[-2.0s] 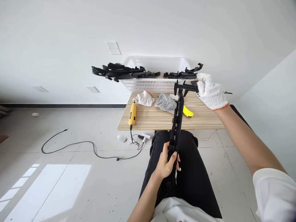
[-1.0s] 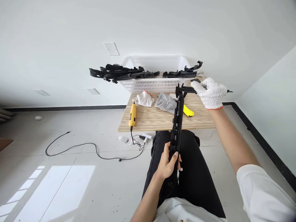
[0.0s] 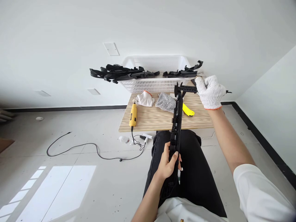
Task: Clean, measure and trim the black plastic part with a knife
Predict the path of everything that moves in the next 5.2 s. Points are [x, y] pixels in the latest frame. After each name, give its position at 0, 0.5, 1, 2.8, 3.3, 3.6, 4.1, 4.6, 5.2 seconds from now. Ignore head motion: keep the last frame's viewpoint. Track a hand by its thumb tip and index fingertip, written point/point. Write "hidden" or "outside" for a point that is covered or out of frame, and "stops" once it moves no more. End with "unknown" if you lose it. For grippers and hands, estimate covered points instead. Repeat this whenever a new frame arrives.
long black plastic part: [176, 136] [175, 136] [175, 135] [188, 146] [186, 147] [186, 141] [176, 139] [180, 137] [181, 136]
black caliper: [194, 89] [193, 93] [190, 99] [179, 115] [180, 115] [186, 111] [194, 96] stops
right hand: [198, 78]/[202, 85] [200, 85]/[202, 79] [196, 95]/[196, 88] [171, 120]/[176, 119] [171, 118]/[178, 116] [177, 114]/[181, 113] [188, 98]/[190, 102] [189, 100]/[189, 91] [197, 100]/[197, 91]

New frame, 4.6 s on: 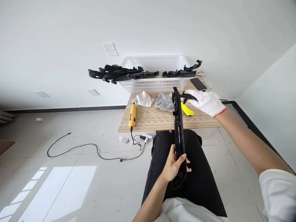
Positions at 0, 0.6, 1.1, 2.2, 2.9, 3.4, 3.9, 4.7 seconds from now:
black caliper: [191, 97] [193, 97] [194, 98] [194, 107] [196, 106] [194, 114] [195, 118] [193, 111]
right hand: [188, 100]/[188, 91] [196, 100]/[196, 91] [197, 99]/[202, 97] [199, 107]/[204, 107] [197, 109]/[207, 106] [198, 115]/[205, 113] [199, 118]/[201, 114] [194, 116]/[196, 119]

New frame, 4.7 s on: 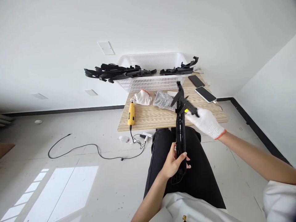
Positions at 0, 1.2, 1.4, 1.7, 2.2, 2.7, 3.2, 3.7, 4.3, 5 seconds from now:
long black plastic part: [180, 133] [178, 104] [178, 105] [178, 107] [178, 108] [177, 109] [176, 109] [172, 105] [171, 102] [172, 101]
black caliper: [191, 108] [191, 98] [191, 100] [192, 100] [192, 101] [191, 111] [190, 112] [185, 106] [185, 112] [185, 118]
left hand: [186, 151]/[181, 148] [179, 149]/[175, 136] [179, 150]/[175, 137] [179, 149]/[176, 137] [179, 149]/[175, 137] [179, 149]/[175, 137] [179, 147]/[175, 135] [177, 139]/[169, 130] [174, 138]/[168, 131] [172, 138]/[168, 130]
right hand: [192, 113]/[195, 116] [193, 101]/[197, 87] [197, 100]/[196, 91] [198, 99]/[200, 94] [194, 104]/[197, 89] [194, 111]/[194, 103] [194, 111]/[195, 106] [187, 109]/[190, 101] [189, 113]/[189, 102] [189, 118]/[188, 113]

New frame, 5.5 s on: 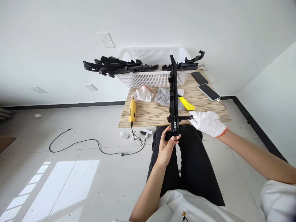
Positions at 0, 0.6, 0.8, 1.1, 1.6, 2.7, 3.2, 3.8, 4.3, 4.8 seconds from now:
black caliper: [188, 118] [188, 121] [189, 121] [188, 121] [189, 121] [185, 104] [186, 105] [185, 98] stops
left hand: [174, 136]/[169, 127] [174, 135]/[174, 131] [176, 136]/[174, 132] stops
right hand: [192, 117]/[193, 114] [189, 123]/[193, 107] [191, 121]/[192, 108] [192, 121]/[192, 112] [191, 121]/[195, 118] [188, 105]/[189, 96] [189, 106]/[192, 101] [186, 100]/[190, 87] [190, 99]/[189, 90] [188, 99]/[191, 92]

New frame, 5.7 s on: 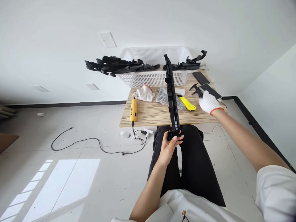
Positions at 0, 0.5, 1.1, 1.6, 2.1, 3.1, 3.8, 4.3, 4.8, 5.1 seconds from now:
long black plastic part: [172, 97] [171, 96] [169, 81] [170, 81] [170, 81] [169, 83] [167, 99] [163, 108] [164, 109] [163, 111]
black caliper: [200, 94] [196, 99] stops
yellow utility knife: [187, 104] [186, 101] [195, 111] [189, 124] [187, 126] [189, 123] [194, 129] [192, 128] [190, 133] [191, 130]
left hand: [176, 136]/[174, 133] [175, 135]/[174, 132] [170, 116]/[168, 110] [160, 117]/[169, 112] [159, 117]/[168, 112] [169, 119]/[168, 120] [179, 124]/[175, 126] [173, 121]/[171, 121] [167, 118]/[170, 121] [172, 123]/[169, 119]
right hand: [200, 99]/[203, 96] [188, 105]/[191, 98] [196, 115]/[195, 109] [188, 126]/[188, 122] [189, 127]/[187, 125] [193, 124]/[192, 126] [196, 130]/[193, 128] [194, 130]/[192, 128] [191, 133]/[189, 130] [192, 133]/[189, 130]

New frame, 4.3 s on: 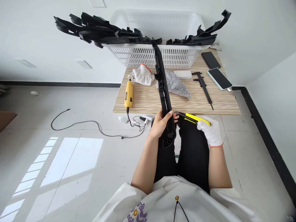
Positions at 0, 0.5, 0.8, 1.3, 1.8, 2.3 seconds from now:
long black plastic part: [164, 94] [164, 95] [162, 97] [165, 103] [167, 105] [165, 107]
yellow utility knife: [195, 119] [192, 124] [193, 121] [191, 125] [191, 121] [191, 127]
left hand: [174, 110]/[171, 110] [168, 106]/[171, 109] [173, 112]/[169, 107] [167, 107]/[170, 109] [174, 113]/[172, 112] [170, 107]/[172, 112]
right hand: [197, 122]/[194, 119] [193, 125]/[190, 121] [194, 125]/[191, 121] [193, 125]/[190, 122] [194, 124]/[191, 122] [192, 127]/[190, 125]

